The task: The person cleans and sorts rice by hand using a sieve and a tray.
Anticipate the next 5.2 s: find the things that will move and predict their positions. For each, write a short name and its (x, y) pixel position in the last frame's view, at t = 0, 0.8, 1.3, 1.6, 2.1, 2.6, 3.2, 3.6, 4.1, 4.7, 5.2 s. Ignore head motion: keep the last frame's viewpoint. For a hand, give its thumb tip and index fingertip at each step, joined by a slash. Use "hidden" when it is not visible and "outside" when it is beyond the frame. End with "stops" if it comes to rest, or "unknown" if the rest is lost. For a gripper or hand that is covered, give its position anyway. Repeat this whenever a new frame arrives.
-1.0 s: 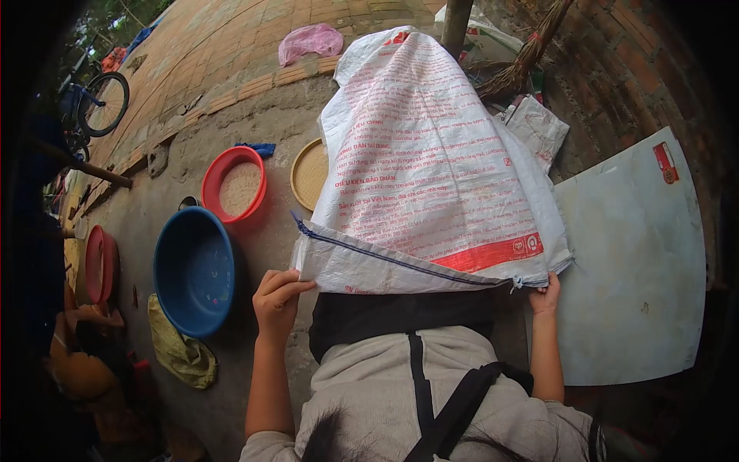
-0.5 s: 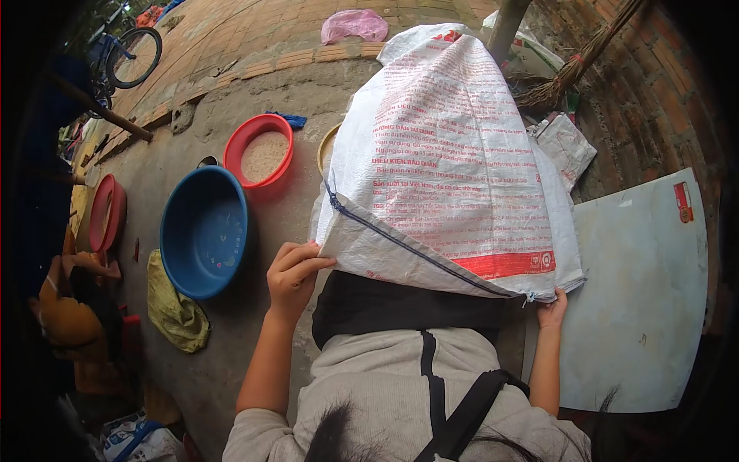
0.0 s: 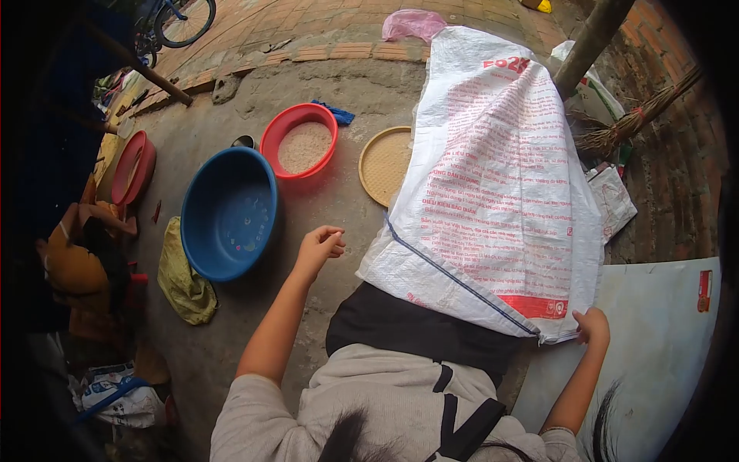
white woven sack with red print: (494, 196) (510, 168) (510, 168) (511, 168) (529, 177) stops
round woven bamboo sieve tray: (389, 166) (377, 169) (360, 152) (329, 139) (347, 137) (398, 163) (464, 159) (404, 162) (381, 162) (399, 157) (476, 161)
left hand: (343, 239)/(343, 235) (351, 196)/(351, 188) (325, 184)/(321, 174) (283, 180)/(279, 167) (283, 173)/(286, 159) (317, 178)/(326, 158) (390, 156)/(394, 142) (328, 161)/(334, 146) (311, 169)/(314, 151) (325, 164)/(327, 146) (408, 172)/(399, 149)
right hand: (574, 315)/(579, 326) (461, 165)/(450, 169) (471, 161)/(460, 164) (473, 161)/(462, 164) (483, 155)/(464, 153) (494, 152)/(478, 136) (533, 161)/(527, 145) (479, 164)/(477, 151) (452, 170)/(456, 152) (474, 167)/(480, 153) (540, 169)/(542, 157)

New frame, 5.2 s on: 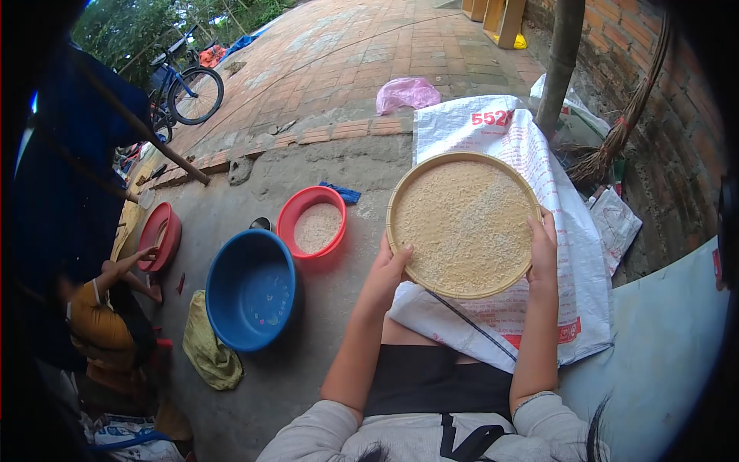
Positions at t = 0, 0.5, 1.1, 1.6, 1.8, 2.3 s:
round woven bamboo sieve tray: (464, 225) (446, 228) (431, 229) (372, 246) (436, 236) (348, 262)
left hand: (403, 246)/(395, 225) (383, 247)/(378, 226) (364, 249)/(359, 226) (312, 261)/(317, 240) (368, 261)/(365, 233) (273, 274)/(282, 246)
right hand: (525, 218)/(527, 205) (508, 220)/(510, 208) (498, 225)/(500, 210) (442, 260)/(456, 229) (512, 233)/(515, 210) (430, 276)/(437, 236)

